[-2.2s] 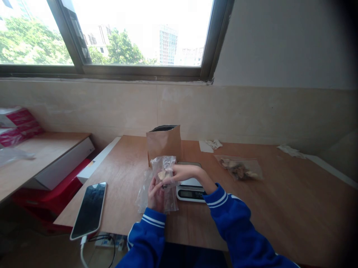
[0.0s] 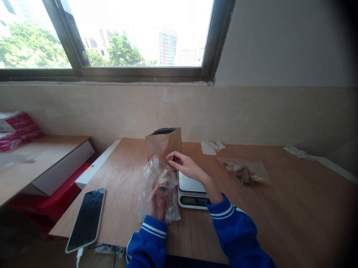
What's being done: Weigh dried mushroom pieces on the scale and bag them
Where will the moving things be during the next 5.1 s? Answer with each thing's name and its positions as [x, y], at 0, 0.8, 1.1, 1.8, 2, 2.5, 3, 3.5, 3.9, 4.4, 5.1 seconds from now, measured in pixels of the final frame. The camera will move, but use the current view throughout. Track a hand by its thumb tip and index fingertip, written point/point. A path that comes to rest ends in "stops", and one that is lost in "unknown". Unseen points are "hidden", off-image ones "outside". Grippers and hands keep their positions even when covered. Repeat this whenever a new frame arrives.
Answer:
tan dried mushroom piece: [163, 179] [161, 179] [161, 178] [164, 179] [166, 178] [168, 159] [172, 123] hidden hidden hidden hidden
dark dried mushroom piece: hidden hidden hidden hidden hidden [164, 183] [163, 183] [164, 183] [163, 183] [166, 182] [176, 126]
left hand: [159, 186]/[156, 177] [158, 187]/[156, 176] [155, 186]/[156, 174] [165, 188]/[161, 179] [165, 187]/[163, 179] [164, 187]/[160, 177] [163, 188]/[160, 176] [163, 188]/[159, 175] stops
right hand: [170, 163]/[166, 161] [163, 134]/[163, 134] [166, 150]/[160, 152] [165, 189]/[164, 182] [166, 185]/[165, 181] [166, 166]/[170, 167] [173, 123]/[173, 115] [163, 132]/[161, 133] [167, 129]/[168, 132] [168, 181]/[170, 183] [173, 129]/[172, 125]

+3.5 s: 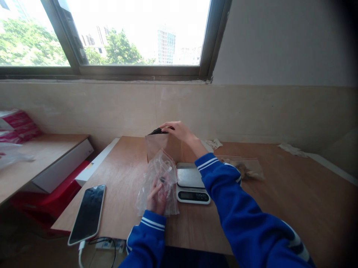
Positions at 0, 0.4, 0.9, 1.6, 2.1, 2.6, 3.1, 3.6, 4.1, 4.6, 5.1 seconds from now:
clear zip bag: [161, 173] [161, 173] [163, 171] [159, 173] [161, 174] [177, 181] [161, 191] [145, 194] stops
clear zip bag: [247, 170] [247, 170] [247, 170] [247, 170] [247, 170] [247, 170] [247, 170] [247, 170] [245, 172] [184, 195] [179, 189]
dark dried mushroom piece: [162, 179] [162, 179] [164, 178] [174, 124] hidden hidden hidden hidden hidden hidden hidden
left hand: [162, 184]/[158, 172] [161, 185]/[157, 171] [162, 186]/[156, 171] [162, 187]/[155, 173] [163, 190]/[156, 172] [169, 184]/[172, 181] [151, 186]/[152, 186] [157, 187]/[151, 175] [168, 191]/[166, 180] [163, 181]/[175, 182] [172, 182]/[173, 189]
right hand: [162, 130]/[159, 131] [165, 126]/[166, 130] [166, 177]/[168, 179] [172, 127]/[170, 123] [170, 129]/[166, 126] [181, 159]/[183, 164] [168, 191]/[175, 181] [224, 174]/[225, 168] [238, 172]/[237, 170] [196, 197]/[189, 199] [175, 197]/[179, 201]

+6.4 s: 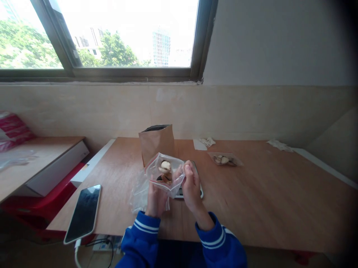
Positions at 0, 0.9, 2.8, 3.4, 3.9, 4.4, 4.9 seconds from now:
clear zip bag: [166, 175] [156, 177] [155, 175] [157, 171] [157, 169] [155, 170] [153, 172]
handful of dried mushroom pieces: hidden hidden hidden [157, 179] [157, 175] [154, 170] [155, 173]
left hand: [155, 175]/[166, 173] [153, 174]/[157, 170] [156, 180]/[157, 171] [154, 176]/[158, 172] [154, 176]/[157, 169] [153, 176]/[155, 171] [153, 177]/[155, 173]
right hand: [186, 165]/[183, 177] [158, 177]/[152, 174] unknown

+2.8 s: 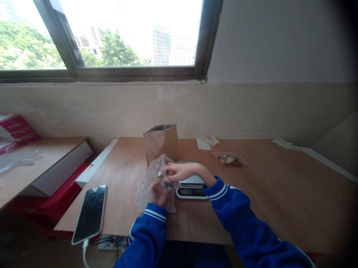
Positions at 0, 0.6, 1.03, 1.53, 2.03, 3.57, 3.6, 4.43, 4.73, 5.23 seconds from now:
clear zip bag: [161, 175] [163, 172] [163, 170] [161, 170] [159, 172] [153, 176] [153, 176] [163, 177] [164, 178] [167, 177]
handful of dried mushroom pieces: hidden [162, 179] [162, 175] [160, 171] [160, 174] [156, 128] [156, 128] hidden hidden hidden
left hand: [161, 180]/[162, 171] [159, 176]/[163, 172] [159, 176]/[162, 169] [158, 176]/[160, 171] [158, 177]/[160, 173] [157, 180]/[155, 173] [157, 180]/[155, 173] [156, 175]/[159, 173] [153, 174]/[154, 173] [142, 174]/[145, 176]

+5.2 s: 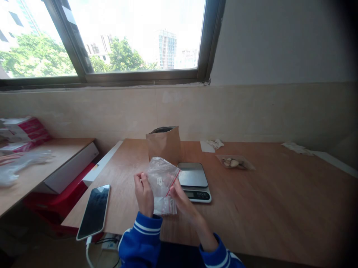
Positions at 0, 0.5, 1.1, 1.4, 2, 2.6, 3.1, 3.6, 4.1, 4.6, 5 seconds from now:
clear zip bag: [163, 178] [165, 185] [165, 189] stops
clear zip bag: [235, 162] [235, 162] [235, 162] [235, 162] [237, 162] [211, 195] [196, 185] [197, 190] [205, 189] [194, 188] [178, 179]
left hand: [144, 174]/[147, 177] [147, 177]/[149, 179] [152, 186]/[150, 178] [170, 190]/[172, 179] [167, 186]/[166, 182] [197, 189]/[192, 193] [193, 185]/[193, 193] [197, 188]/[196, 192] [182, 181]/[176, 192] [178, 182]/[188, 178] [167, 177]/[179, 178]
right hand: [173, 186]/[166, 174] [170, 193]/[174, 184] [220, 173]/[218, 169] [224, 171]/[229, 161] [230, 164]/[231, 166] [224, 171]/[223, 172] [193, 194]/[196, 201] [198, 193]/[198, 203] [227, 179]/[230, 193] [216, 175]/[212, 188] [185, 182]/[180, 177]

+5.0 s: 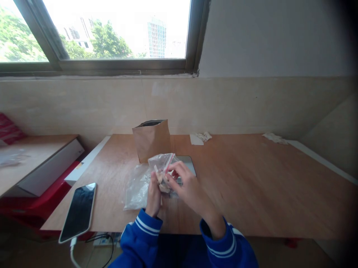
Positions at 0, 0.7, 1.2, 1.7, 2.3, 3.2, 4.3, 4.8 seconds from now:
clear zip bag: [164, 173] [154, 172] [149, 171] [154, 170] [152, 168] [155, 165] [150, 164] [149, 164]
pale and dark dried mushroom pieces: [164, 179] [159, 153] [144, 124] hidden hidden hidden hidden hidden
handful of dried mushroom pieces: hidden hidden [150, 180] [154, 180] [157, 167] hidden [149, 123] hidden
right hand: [172, 175]/[167, 172] [164, 151]/[159, 150] [146, 120]/[141, 120] [156, 134]/[150, 134] [152, 174]/[150, 172] unknown

